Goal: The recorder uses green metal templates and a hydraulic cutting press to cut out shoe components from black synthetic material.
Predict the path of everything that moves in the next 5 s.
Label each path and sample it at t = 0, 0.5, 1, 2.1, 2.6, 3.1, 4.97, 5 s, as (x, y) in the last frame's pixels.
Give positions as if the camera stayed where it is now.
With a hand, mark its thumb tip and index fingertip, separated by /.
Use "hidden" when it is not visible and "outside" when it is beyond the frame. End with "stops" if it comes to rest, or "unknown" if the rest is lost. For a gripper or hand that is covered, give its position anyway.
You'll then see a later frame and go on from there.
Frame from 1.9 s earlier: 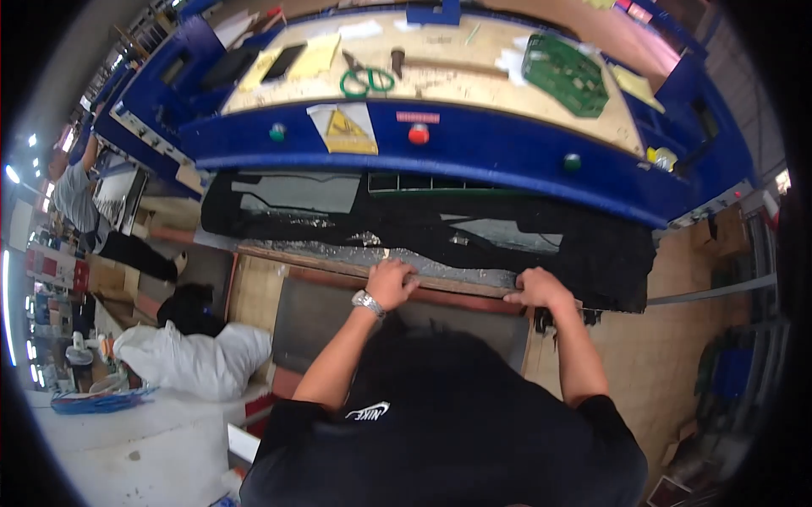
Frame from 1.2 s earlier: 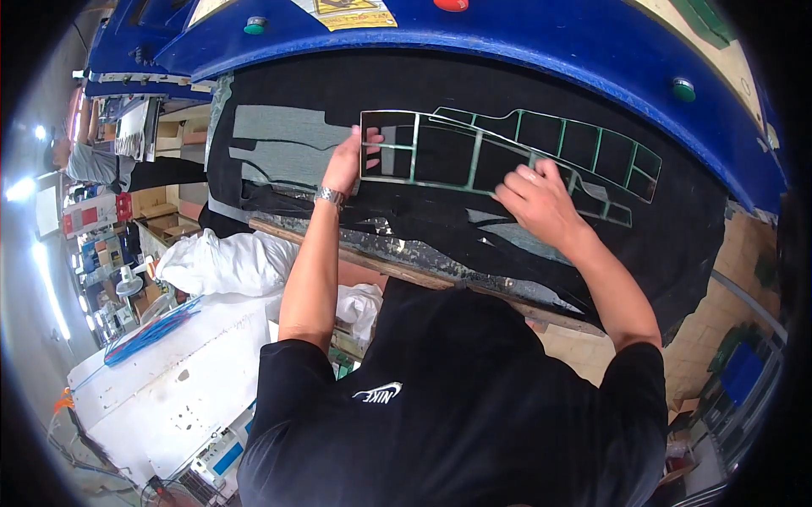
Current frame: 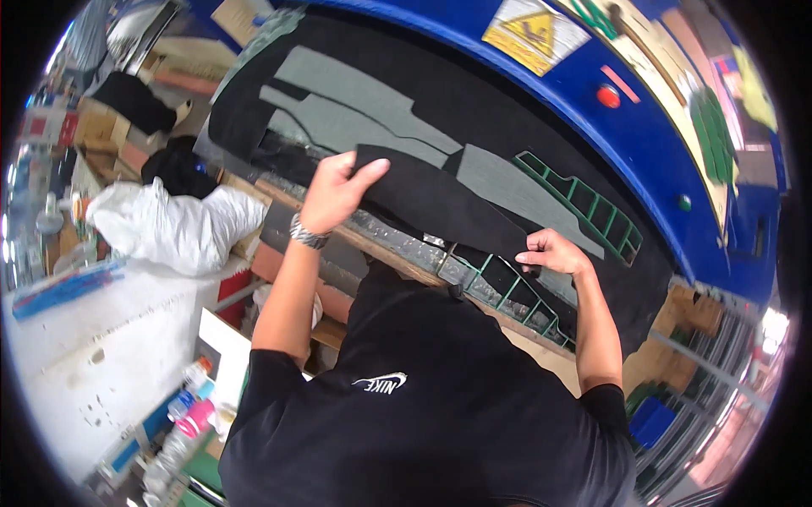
narrow stepped green cutting die: (584, 205) (584, 205) (570, 192) (613, 194) (571, 223) (469, 375) hidden hidden
long black cut fabric piece: (438, 203) (393, 201) (379, 186) (367, 173) (367, 173) (504, 89) (444, 173) (444, 170)
left hand: (387, 169)/(382, 178) (316, 268)/(317, 263) (341, 230)/(340, 222) (489, 169)/(475, 164) (464, 208)/(455, 184) (413, 289)/(394, 237) (329, 260)/(326, 254) (326, 262)/(323, 256)
right hand: (518, 258)/(523, 261) (467, 108)/(474, 105) (577, 212)/(585, 179) (620, 223)/(633, 191) (562, 179)/(558, 146) (439, 176)/(413, 162) (474, 114)/(483, 107) (473, 112)/(483, 105)

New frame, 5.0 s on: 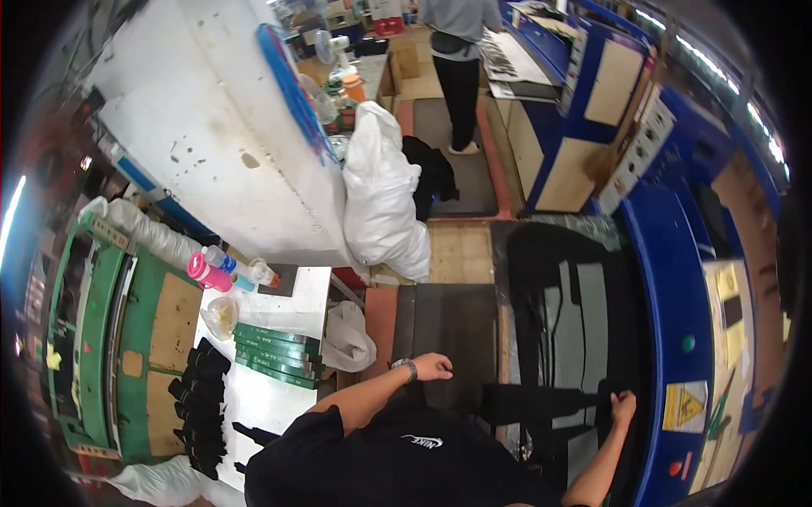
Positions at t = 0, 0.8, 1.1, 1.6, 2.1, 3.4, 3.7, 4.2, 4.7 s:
long black cut fabric piece: (543, 403) (554, 398) (548, 393) (547, 387) hidden (544, 390) (542, 384) (540, 385) (543, 401)
left hand: (452, 377)/(450, 370) (377, 160)/(370, 150) (391, 117)/(382, 116) (392, 111)/(386, 112) (370, 114)/(368, 113) (392, 115)/(373, 108) (386, 118)/(370, 107) (388, 110)/(380, 112) (403, 116)/(399, 120)
right hand: (611, 397)/(619, 399) (616, 389)/(622, 390) (618, 389)/(621, 392) (613, 387)/(617, 388) (610, 373)/(615, 374) (611, 387)/(616, 388) (610, 385)/(615, 387) (611, 387)/(616, 388) (612, 397)/(617, 398)

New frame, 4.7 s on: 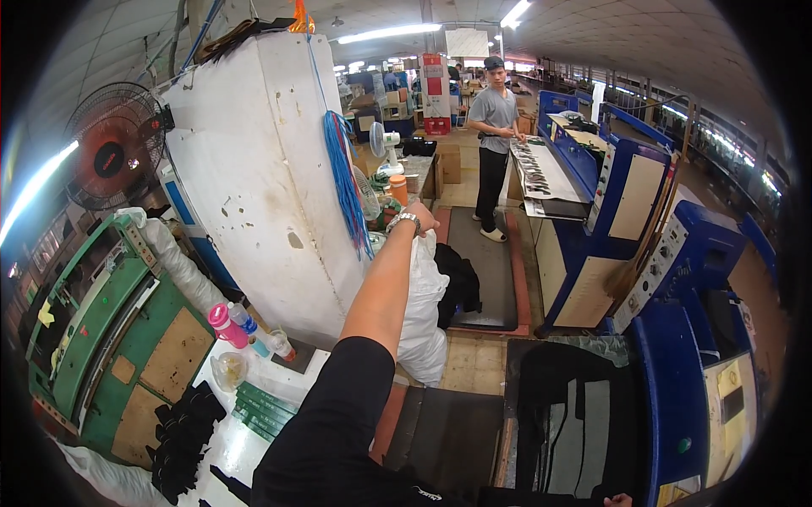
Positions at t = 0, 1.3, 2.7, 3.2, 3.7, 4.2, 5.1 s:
long black cut fabric piece: (533, 498) (537, 501) (533, 496) outside outside outside (557, 490)
left hand: (423, 222)/(419, 225) (427, 213)/(411, 210) (402, 462)/(402, 460) (366, 304)/(354, 300) (415, 235)/(401, 235) (416, 217)/(409, 216) (560, 505)/(584, 482)
right hand: (605, 492)/(611, 493) (611, 491)/(619, 490) (604, 491)/(613, 489) (604, 481)/(613, 479) (607, 496)/(615, 495) (609, 499)/(616, 498) (586, 482)/(597, 471)

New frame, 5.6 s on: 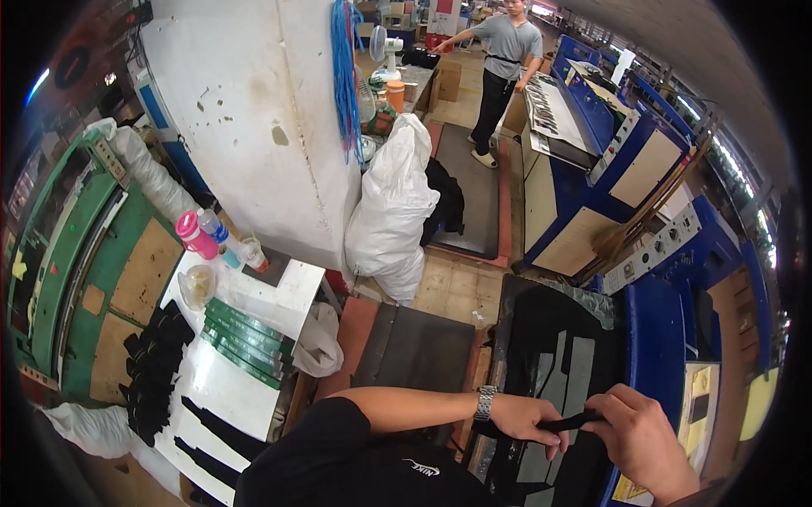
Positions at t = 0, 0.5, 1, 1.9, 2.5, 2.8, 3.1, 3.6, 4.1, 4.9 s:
long black cut fabric piece: (568, 422) (554, 418) (566, 410) (564, 416) (575, 436) (572, 453) (568, 455) (568, 460) (565, 429) (596, 424)
left hand: (556, 446)/(558, 451) (531, 446)/(569, 428) (537, 439)/(572, 421) (511, 437)/(517, 429) (497, 431)/(503, 427) (492, 432)/(508, 425) (483, 430)/(502, 426) (484, 434)/(503, 427) (489, 427)/(492, 422) (512, 454)/(558, 443)
right hand: (591, 428)/(598, 417) (614, 413)/(619, 403) (627, 410)/(634, 402) (656, 394)/(662, 386) (669, 438)/(676, 437) (659, 470)/(671, 457) (661, 489)/(666, 461) (660, 494)/(667, 466) (670, 434)/(677, 416) (706, 362)/(704, 356)

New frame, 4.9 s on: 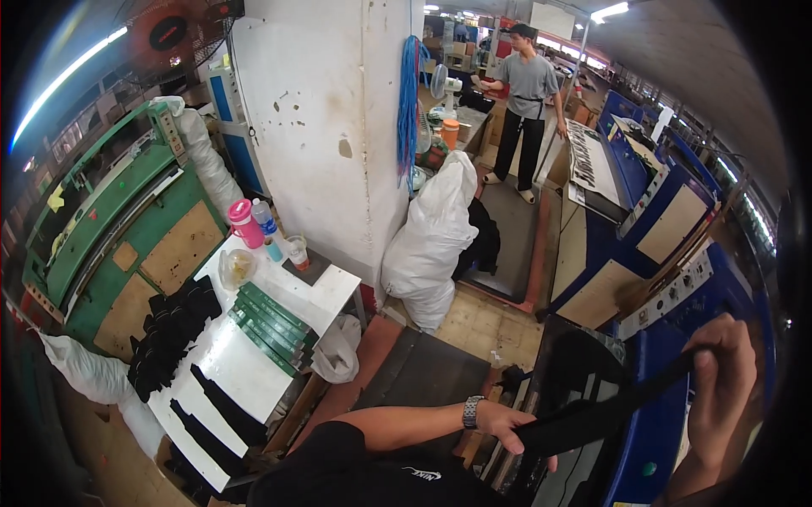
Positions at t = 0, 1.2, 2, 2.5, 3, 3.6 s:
long black cut fabric piece: (596, 418) (464, 377) (227, 383) (228, 403) stops
left hand: (514, 453)/(557, 455) (403, 431)/(414, 420) (254, 440)/(259, 438) (262, 442)/(267, 443) (283, 455)/(292, 460) (270, 463)/(276, 466)
right hand: (697, 349)/(696, 349) (584, 240)/(581, 238) (202, 310)/(206, 308) (202, 364)/(204, 361) (205, 365)/(205, 358) (290, 399)/(296, 397)

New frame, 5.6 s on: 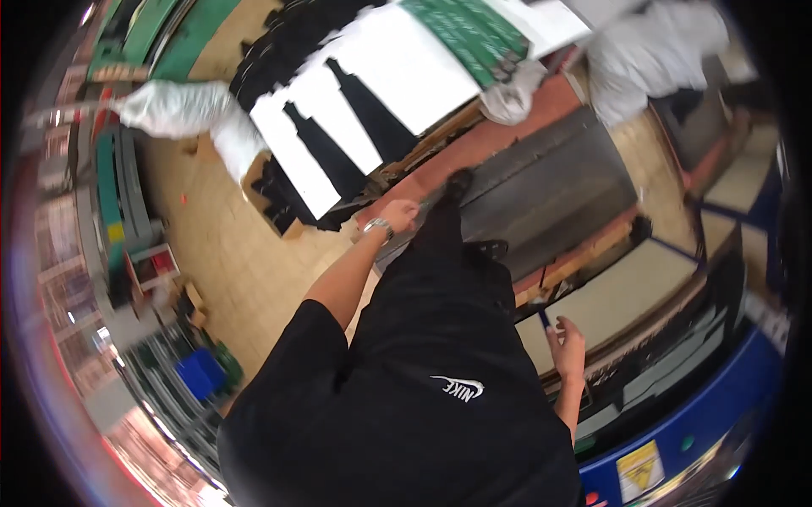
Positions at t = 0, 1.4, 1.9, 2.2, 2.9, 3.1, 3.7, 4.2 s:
left hand: (416, 211)/(421, 210) (325, 141)/(319, 146) (324, 141)/(320, 144) (323, 137)/(323, 139) (396, 139)/(399, 140) (501, 195)/(506, 194) (578, 330)/(590, 339) (568, 335)/(584, 338)
right hand: (553, 330)/(560, 320) (482, 321)/(493, 318) (473, 313)/(483, 306) (463, 314)/(474, 308) (482, 408)/(489, 415) (458, 430)/(460, 437) (451, 413)/(454, 423) (498, 451)/(503, 464)

